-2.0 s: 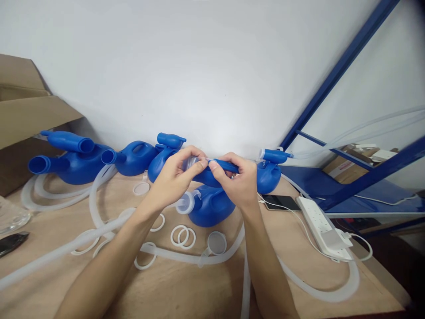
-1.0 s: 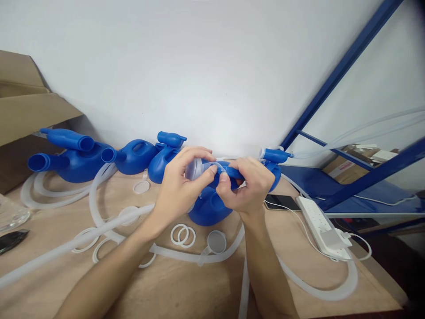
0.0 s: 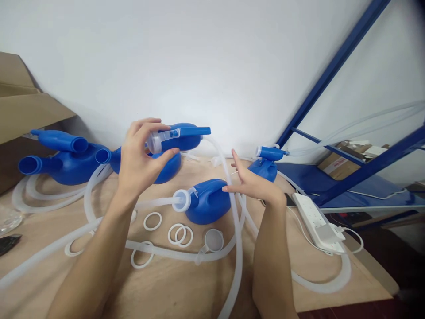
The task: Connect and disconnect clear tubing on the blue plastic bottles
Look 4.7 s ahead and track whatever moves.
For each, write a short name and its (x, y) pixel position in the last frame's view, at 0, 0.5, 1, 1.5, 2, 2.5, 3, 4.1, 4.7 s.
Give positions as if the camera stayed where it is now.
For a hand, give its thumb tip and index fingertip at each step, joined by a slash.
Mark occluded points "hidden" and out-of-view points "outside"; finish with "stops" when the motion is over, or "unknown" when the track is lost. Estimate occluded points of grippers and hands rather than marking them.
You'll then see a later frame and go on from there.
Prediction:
blue funnel attachment: (182, 137) (204, 149) (216, 172) (207, 162) (211, 173) (223, 185) (233, 180) hidden (238, 148)
blue plastic bottle: (208, 202) (208, 202) (208, 202) (208, 202) (208, 202) (217, 221) (220, 210) hidden (231, 170)
clear corrugated tube: (238, 261) (254, 259) (259, 261) (244, 264) (241, 264) (250, 278) (251, 280) hidden outside
blue plastic bottle with funnel: (167, 168) (167, 168) (167, 168) (167, 168) (167, 168) (167, 168) (167, 168) (167, 168) (175, 167)
translucent cap with strap: (155, 143) (183, 160) hidden hidden hidden hidden hidden hidden hidden
left hand: (180, 148)/(174, 130) (191, 167)/(195, 148) (209, 162)/(211, 165) (207, 170)/(202, 148) (211, 178)/(210, 161) (205, 206)/(217, 173) (213, 193)/(207, 180) unknown
right hand: (221, 187)/(229, 149) (243, 152)/(244, 152) (265, 155)/(261, 154) (251, 184)/(249, 184) (236, 202)/(235, 201) (249, 212)/(237, 190) (256, 200)/(247, 182) (246, 183)/(247, 166) (267, 183)/(266, 166)

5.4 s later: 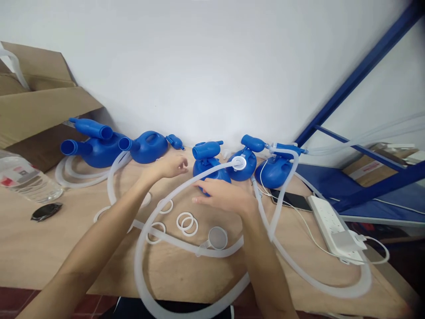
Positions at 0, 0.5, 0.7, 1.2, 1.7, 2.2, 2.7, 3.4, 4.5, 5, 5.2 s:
clear corrugated tube: (193, 316) (193, 316) (193, 316) (193, 316) (221, 299) (257, 276) (370, 307) stops
blue plastic bottle with funnel: (210, 170) (210, 175) (211, 175) (209, 176) (197, 186) (196, 185) (197, 185) (203, 187) (205, 187) (202, 185) (205, 180)
white plastic ring: (165, 206) (171, 175) (173, 163) (195, 148) (188, 152) (187, 152) (188, 152) (194, 153) (193, 156) (188, 155) (190, 154)
white plastic ring: (185, 222) (185, 222) (185, 222) (185, 222) (185, 222) (185, 222) (185, 222) (185, 222) (180, 226) (168, 204) (168, 204)
right hand: (191, 198)/(193, 191) (209, 160)/(220, 138) (213, 171)/(225, 141) (212, 174)/(216, 163) (207, 201)/(205, 184) (227, 195)/(237, 178) (237, 155)/(240, 149) (223, 152)/(223, 152) (216, 162)/(215, 154) (208, 179)/(206, 163) (212, 172)/(208, 160)

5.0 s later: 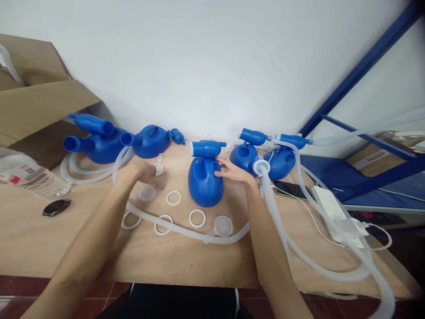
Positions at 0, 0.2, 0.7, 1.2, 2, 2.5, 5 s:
blue plastic bottle with funnel: (206, 178) (209, 173) (211, 176) (213, 172) (211, 175) stops
white plastic ring: (191, 149) (194, 148) (195, 160) (201, 166) (205, 173) stops
white plastic ring: (174, 198) (174, 198) (174, 198) (174, 198) (179, 156) (183, 161) (185, 162)
translucent cap with strap: (147, 193) (149, 193) (157, 183) stops
left hand: (158, 187)/(156, 177) (149, 202)/(155, 187) (162, 184)/(162, 171) (172, 197)/(174, 182) (179, 158)/(181, 148) (188, 166)/(192, 156) (161, 191)/(165, 179)
right hand: (213, 173)/(210, 157) (216, 165)/(212, 154) (214, 173)/(207, 156) (221, 169)/(211, 154) (218, 170)/(210, 160) (217, 170)/(210, 160) (211, 170)/(210, 159)

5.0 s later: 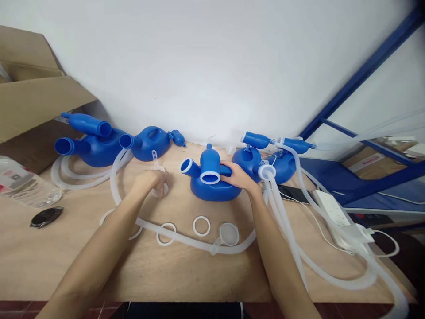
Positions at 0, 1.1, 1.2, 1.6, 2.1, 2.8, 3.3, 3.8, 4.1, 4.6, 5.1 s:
translucent cap with strap: (160, 190) (188, 166) (188, 166) (188, 165) (192, 165) (193, 162) (194, 165) (195, 166) (194, 165) (195, 165) (209, 167)
left hand: (162, 197)/(166, 184) (189, 152)/(182, 166) (191, 151)/(190, 159) (189, 151)/(199, 159) (197, 170)/(198, 161) (198, 166)/(193, 163) (200, 176)/(201, 157) (201, 169)/(197, 154) (197, 166)/(199, 154) (199, 167)/(196, 166) (203, 166)/(209, 167)
right hand: (215, 175)/(213, 163) (211, 181)/(210, 166) (211, 180)/(211, 164) (212, 180)/(207, 166) (210, 182)/(208, 162) (211, 182)/(212, 165) (211, 181)/(211, 164) (212, 181)/(212, 163) (211, 180)/(212, 165) (210, 182)/(212, 164) (216, 182)/(215, 166)

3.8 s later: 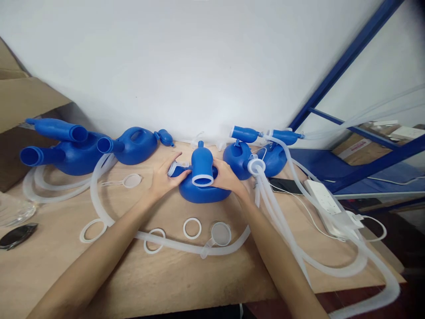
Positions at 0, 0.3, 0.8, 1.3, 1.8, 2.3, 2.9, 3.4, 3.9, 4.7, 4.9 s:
translucent cap with strap: (175, 167) (175, 167) (177, 167) (190, 167) hidden hidden hidden hidden (179, 166) (198, 177) (197, 163)
left hand: (188, 169)/(183, 154) (184, 166)/(185, 154) (185, 167)/(182, 166) (189, 166)/(196, 167) (186, 173)/(188, 173) (189, 172)/(187, 173) (194, 169)/(187, 176) (191, 171)/(187, 171) (191, 164)/(178, 173) (204, 172)/(205, 167) (200, 159)/(202, 159)
right hand: (200, 181)/(200, 162) (199, 179)/(200, 164) (199, 182)/(200, 163) (204, 182)/(203, 165) (204, 182)/(203, 166) (204, 182)/(204, 167) (205, 181)/(204, 167) (204, 181)/(203, 166) (204, 181)/(203, 167) (200, 177)/(204, 155) (198, 177)/(209, 145)

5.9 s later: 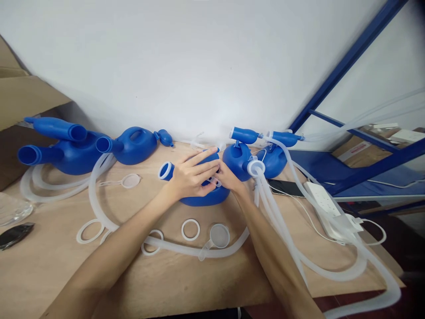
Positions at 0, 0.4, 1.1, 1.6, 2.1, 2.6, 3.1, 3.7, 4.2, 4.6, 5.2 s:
blue plastic bottle with funnel: (205, 190) (203, 183) (203, 189) (204, 182) (206, 182) (210, 183) (214, 175) (211, 170) (210, 170) (207, 170) (203, 160)
white plastic ring: hidden (194, 167) (194, 162) (194, 159) (198, 161) (200, 158) (203, 142) (201, 137) (197, 139) stops
white plastic ring: (165, 171) (165, 167) (164, 170) hidden hidden hidden (184, 141) (188, 134) (186, 133) (185, 129) (195, 115)
translucent cap with strap: (211, 180) (193, 168) (200, 181) (192, 160) (195, 162) (197, 160) (200, 142) (199, 138) (195, 140) stops
left hand: (214, 179)/(221, 173) (187, 145)/(198, 136) (208, 164)/(217, 154) (207, 164)/(196, 148) (206, 170)/(203, 139) (206, 165)/(199, 143) (206, 166)/(202, 169) (205, 153)/(202, 154) (202, 157)/(197, 154) (200, 157)/(197, 154) (198, 159)/(198, 154)
right hand: (203, 170)/(203, 151) (204, 167)/(203, 150) (201, 172)/(203, 149) (205, 163)/(204, 153) (209, 162)/(206, 152) (212, 160)/(209, 154) (217, 149)/(219, 142) (212, 148)/(223, 140) (207, 151)/(222, 142) (205, 151)/(223, 143) (206, 155)/(225, 147)

